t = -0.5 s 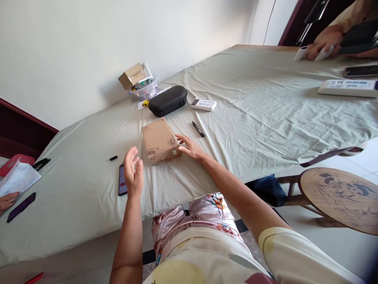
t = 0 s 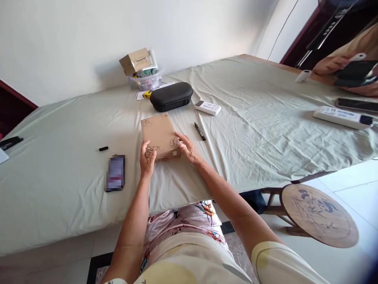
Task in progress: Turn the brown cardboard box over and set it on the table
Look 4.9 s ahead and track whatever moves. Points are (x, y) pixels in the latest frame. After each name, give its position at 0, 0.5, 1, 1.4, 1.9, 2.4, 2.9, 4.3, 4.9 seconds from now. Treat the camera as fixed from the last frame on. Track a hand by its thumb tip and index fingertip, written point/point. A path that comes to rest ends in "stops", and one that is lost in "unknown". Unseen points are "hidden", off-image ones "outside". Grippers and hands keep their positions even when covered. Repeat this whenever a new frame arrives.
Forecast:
left hand: (154, 151)/(149, 141) (138, 150)/(141, 144) (157, 153)/(154, 149) (154, 152)/(148, 142) (158, 151)/(155, 147) (154, 151)/(151, 146) (163, 153)/(140, 143) (145, 155)/(139, 141) (155, 154)/(141, 140)
right hand: (180, 143)/(173, 132) (176, 147)/(172, 137) (180, 143)/(178, 137) (174, 154)/(177, 151) (174, 155)/(177, 153) (174, 151)/(175, 148) (168, 158)/(166, 157) (190, 137)/(190, 140) (190, 137)/(189, 137)

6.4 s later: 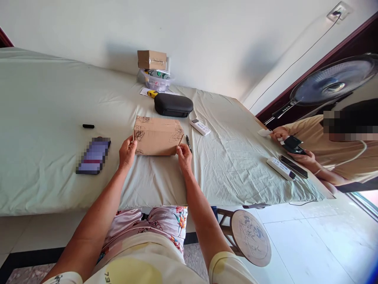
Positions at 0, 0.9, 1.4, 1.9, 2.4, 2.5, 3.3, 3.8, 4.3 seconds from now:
brown cardboard box with pen doodles: (158, 136) (158, 130) (156, 134) (155, 132) (151, 132) (149, 132) (152, 126) (151, 125) (149, 128)
left hand: (135, 140)/(136, 137) (158, 149)/(157, 136) (156, 150)/(156, 136) (153, 148)/(153, 136) (150, 147)/(148, 135) (148, 146)/(147, 136) (141, 145)/(140, 139) (144, 147)/(135, 136) (131, 140)/(127, 133)
right hand: (178, 146)/(178, 147) (155, 150)/(156, 137) (174, 145)/(179, 136) (166, 148)/(170, 147) (165, 150)/(170, 142) (164, 151)/(169, 142) (170, 145)/(173, 137) (161, 152)/(165, 139) (163, 155)/(158, 144)

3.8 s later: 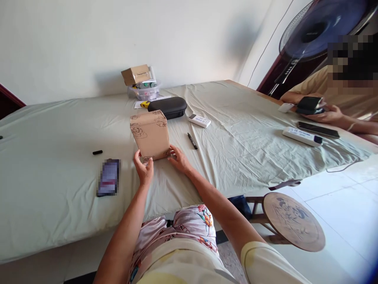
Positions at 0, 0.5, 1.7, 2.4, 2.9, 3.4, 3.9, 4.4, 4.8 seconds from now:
brown cardboard box with pen doodles: (150, 136) (148, 139) (159, 140) stops
left hand: (150, 158)/(139, 150) (135, 155)/(130, 150) (153, 156)/(156, 149) (152, 163)/(140, 153) (150, 163)/(143, 157) (149, 161)/(144, 156) (160, 158)/(139, 152) (159, 158)/(135, 150) (159, 157)/(135, 151)
right hand: (167, 157)/(167, 144) (168, 160)/(162, 152) (167, 155)/(167, 142) (175, 155)/(178, 151) (179, 155)/(177, 151) (180, 153)/(177, 148) (165, 153)/(184, 139) stops

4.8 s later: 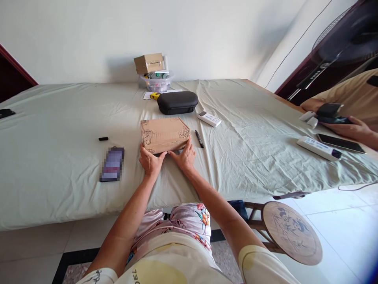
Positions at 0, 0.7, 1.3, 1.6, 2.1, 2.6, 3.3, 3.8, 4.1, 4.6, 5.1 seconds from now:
left hand: (164, 151)/(140, 142) (162, 151)/(140, 142) (149, 146)/(138, 141) (142, 146)/(142, 145) (147, 152)/(146, 152) stops
right hand: (170, 149)/(190, 136) (174, 148)/(187, 135) (188, 143)/(187, 142) (188, 142)/(188, 143) (184, 150)/(183, 149) stops

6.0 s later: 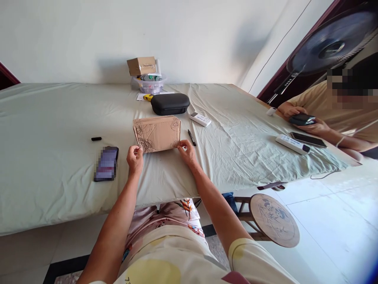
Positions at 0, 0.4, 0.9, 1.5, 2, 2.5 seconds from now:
right hand: (177, 146)/(179, 145) (183, 142)/(183, 140) (182, 142)/(183, 139) (173, 146)/(181, 148) stops

